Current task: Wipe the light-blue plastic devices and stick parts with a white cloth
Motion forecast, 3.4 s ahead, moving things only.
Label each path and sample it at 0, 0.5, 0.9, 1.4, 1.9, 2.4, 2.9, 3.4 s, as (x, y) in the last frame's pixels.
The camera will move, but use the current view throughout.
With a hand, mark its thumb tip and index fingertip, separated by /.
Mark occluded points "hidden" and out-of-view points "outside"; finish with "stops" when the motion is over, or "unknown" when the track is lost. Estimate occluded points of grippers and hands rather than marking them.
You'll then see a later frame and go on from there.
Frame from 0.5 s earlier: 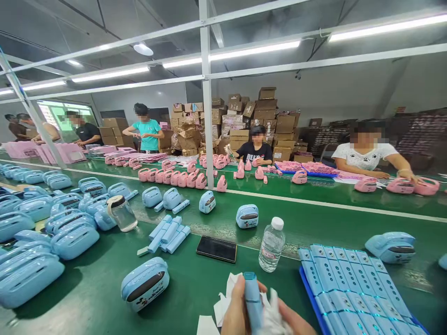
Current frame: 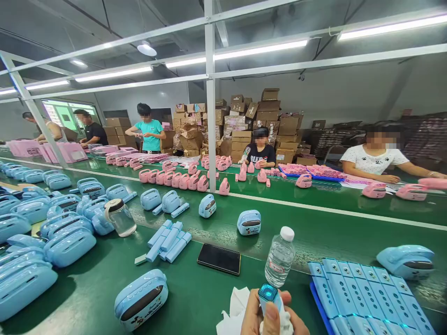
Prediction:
light-blue plastic stick part: (260, 316) (253, 296) (268, 320) (252, 301) (215, 211) (210, 213) stops
light-blue plastic device with handle: (249, 222) (249, 222) (249, 222) (249, 222) (249, 222) (249, 222) (238, 209) (266, 305)

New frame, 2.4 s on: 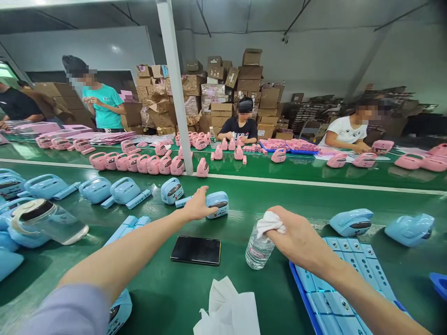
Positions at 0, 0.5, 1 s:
left hand: (216, 205)/(212, 194) (211, 203)/(206, 193) outside/(198, 292)
right hand: (268, 225)/(269, 228) (241, 222)/(236, 213) unknown

